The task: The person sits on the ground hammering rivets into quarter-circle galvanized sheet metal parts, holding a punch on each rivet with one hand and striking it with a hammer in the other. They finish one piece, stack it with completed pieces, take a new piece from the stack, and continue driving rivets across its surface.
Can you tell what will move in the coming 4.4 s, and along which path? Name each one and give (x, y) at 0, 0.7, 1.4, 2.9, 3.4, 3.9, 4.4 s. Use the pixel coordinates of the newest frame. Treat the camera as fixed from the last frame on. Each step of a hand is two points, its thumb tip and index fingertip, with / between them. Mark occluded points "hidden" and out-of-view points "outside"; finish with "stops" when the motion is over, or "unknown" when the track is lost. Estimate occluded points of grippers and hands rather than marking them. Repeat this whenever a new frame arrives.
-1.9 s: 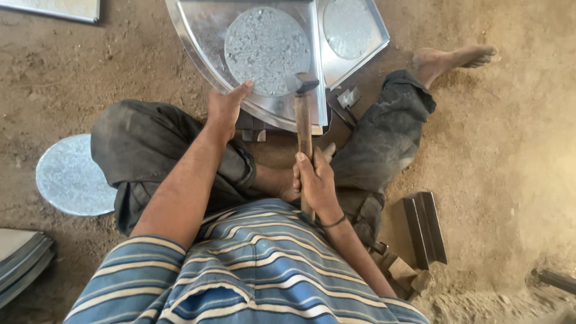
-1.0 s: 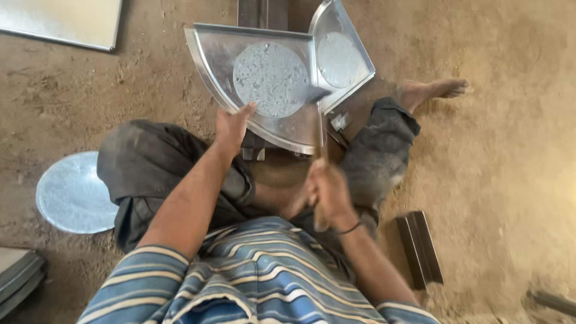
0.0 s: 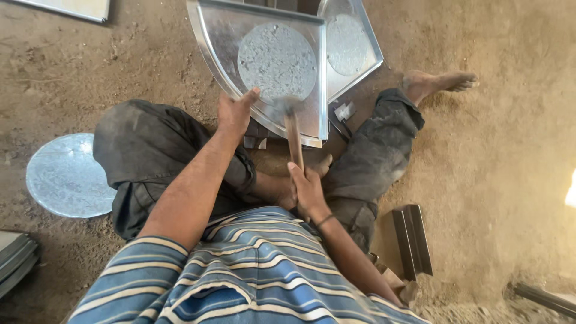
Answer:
wooden-handled hammer: (295, 144) (365, 105) (299, 141) (332, 98) (346, 145) (304, 139) (309, 138)
right hand: (294, 161)/(294, 178) (357, 143)/(340, 159) (297, 165)/(308, 178) (335, 153)/(330, 160) (330, 172)/(318, 171) (309, 160)/(309, 174) (308, 168)/(305, 173)

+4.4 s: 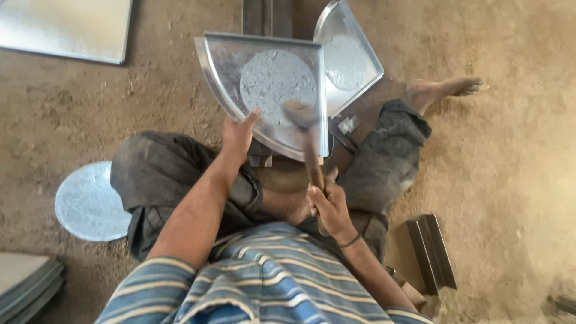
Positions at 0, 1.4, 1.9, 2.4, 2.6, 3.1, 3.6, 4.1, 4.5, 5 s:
wooden-handled hammer: (311, 157) (330, 168) (316, 139) (520, 184) (383, 153) (426, 132) (365, 109) (319, 133) (308, 135) (308, 115)
short steel punch: hidden (280, 94) (282, 95) (284, 90) (284, 76) (254, 88) (257, 83) stops
quarter-circle metal panel with riveted disc: (271, 88) (272, 68) stops
left hand: (257, 111)/(249, 109) (287, 103)/(283, 92) (287, 101)/(285, 92) (296, 89)/(282, 92) (285, 72)/(277, 76) (257, 92)/(255, 88) (258, 89)/(256, 82) stops
right hand: (311, 186)/(309, 192) (329, 178)/(326, 185) (328, 148)/(319, 151) (494, 203)/(440, 162) (365, 188)/(344, 185) (377, 181)/(356, 172) (338, 139)/(330, 146) (314, 148)/(311, 154) (309, 151)/(314, 149) (307, 142)/(309, 151)

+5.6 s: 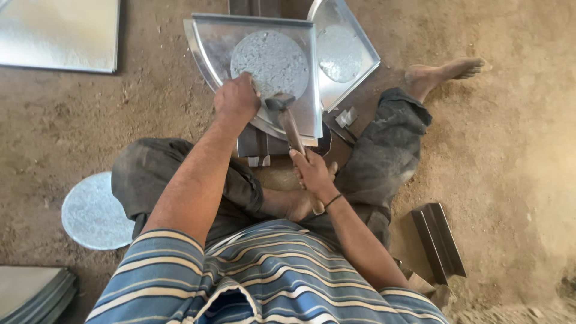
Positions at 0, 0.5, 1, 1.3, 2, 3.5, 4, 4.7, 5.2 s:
wooden-handled hammer: (293, 140) (331, 164) (492, 113) (322, 135) (362, 114) (342, 123) (298, 148) (293, 202) (294, 195)
short steel punch: (254, 86) (245, 76) (270, 95) (268, 93) (256, 88) (265, 71) (264, 70) (268, 89) (263, 103)
left hand: (257, 94)/(247, 81) (258, 79)/(256, 73) (275, 102)/(272, 91) (274, 97)/(271, 86) (265, 87)/(257, 81) (272, 91)/(255, 75) (271, 87)/(256, 70) (275, 100)/(260, 90) (263, 107)/(258, 102)
right hand: (296, 153)/(299, 165) (322, 185)/(324, 193) (421, 170)/(399, 158) (332, 158)/(329, 167) (343, 148)/(330, 155) (322, 143)/(315, 158) (303, 158)/(304, 167) (297, 218)/(309, 215) (294, 174)/(307, 172)

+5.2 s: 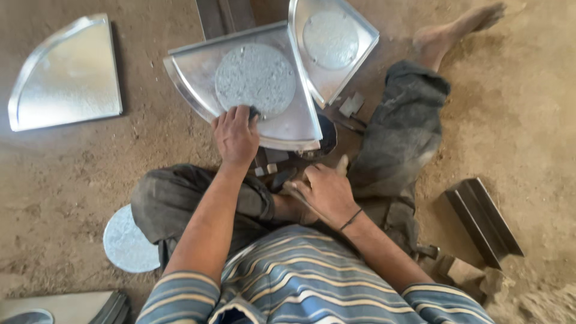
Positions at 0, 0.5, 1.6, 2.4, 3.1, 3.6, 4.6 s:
wooden-handled hammer: (301, 198) (311, 208) stops
short steel punch: (253, 112) (254, 117) (269, 124) (111, 107) (73, 88) (121, 94) (256, 157)
quarter-circle metal panel with riveted disc: (249, 84) (247, 83) (330, 41) stops
plain quarter-circle metal panel: (70, 79) (70, 79) (70, 79) (70, 79) (59, 70) (138, 83) (240, 107)
left hand: (254, 116)/(248, 112) (258, 116)/(252, 111) (272, 126)/(266, 119) (129, 107)/(118, 102) (77, 92)/(75, 92) (140, 91)/(139, 95) (257, 156)/(257, 147)
right hand: (295, 179)/(309, 173) (301, 104)/(312, 97) (339, 85)/(350, 77) (231, 136)/(234, 123) (234, 134)/(237, 124) (245, 116)/(244, 111) (303, 127)/(303, 118)

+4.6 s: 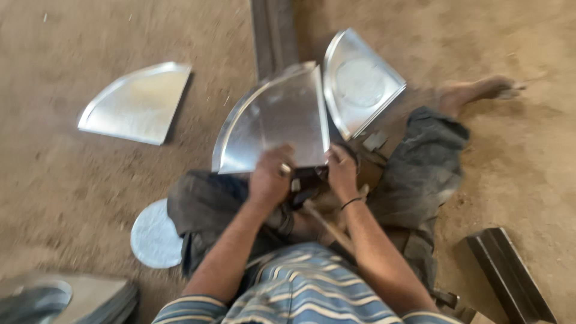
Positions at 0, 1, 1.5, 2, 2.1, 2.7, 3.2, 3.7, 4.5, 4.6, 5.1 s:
short steel punch: (284, 168) (117, 247) outside (223, 101) (226, 108) (253, 152) (237, 147) (252, 151) stops
round galvanized metal disc: (162, 234) (155, 236) (53, 189) (262, 129) (270, 130) (271, 132) (285, 119) (279, 124) (281, 127) stops
left hand: (285, 167)/(287, 159) (127, 239)/(120, 248) (4, 224)/(6, 228) (234, 97)/(228, 98) (236, 106)/(228, 103) (251, 153)/(253, 141) (241, 143)/(235, 129) (257, 150)/(253, 132) (258, 154)/(255, 137) stops
right hand: (329, 150)/(329, 143) (329, 153)/(325, 146) (327, 152)/(322, 145) (332, 151)/(335, 142) (331, 153)/(339, 138) (297, 144)/(310, 122) (314, 129)/(312, 121) (307, 154)/(311, 144) (310, 155)/(313, 150) stops

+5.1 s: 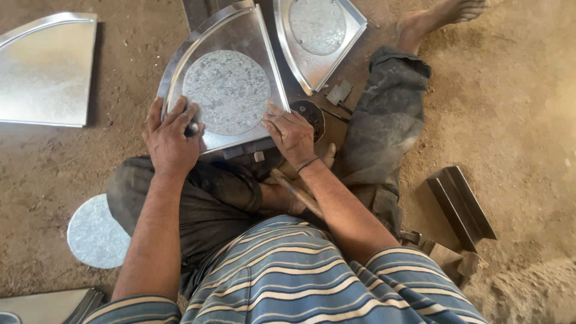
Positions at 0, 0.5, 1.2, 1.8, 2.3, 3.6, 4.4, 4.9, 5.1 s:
short steel punch: (192, 129) (192, 129) (182, 176) (188, 173) (181, 175) (186, 172) (180, 173) (170, 148) (178, 128)
quarter-circle metal panel with riveted disc: (316, 29) (316, 29) (316, 25) (315, 23) (301, 8) outside (320, 11) (307, 13) (307, 13)
quarter-circle metal panel with riveted disc: hidden hidden hidden hidden (339, 46) (325, 12) (348, 46) (351, 24) (351, 24)
quarter-circle metal panel with riveted disc: hidden hidden hidden hidden hidden (337, 38) (352, 54) hidden hidden
plain quarter-circle metal panel: (227, 85) (225, 86) (226, 90) (223, 96) (214, 100) (215, 98) (214, 99) (223, 88) (219, 87)
left hand: (201, 129)/(195, 107) (201, 127)/(194, 107) (190, 161)/(178, 146) (196, 161)/(186, 147) (185, 168)/(183, 149) (192, 163)/(188, 148) (184, 165)/(183, 147) (177, 138)/(171, 129) (188, 124)/(176, 109)
right hand: (264, 122)/(267, 116) (264, 121)/(266, 115) (313, 89)/(325, 74) (296, 83)/(297, 66) (305, 76)/(304, 55) (287, 62)/(297, 35) (298, 83)/(302, 57) (271, 105)/(278, 85) (257, 116)/(265, 94)

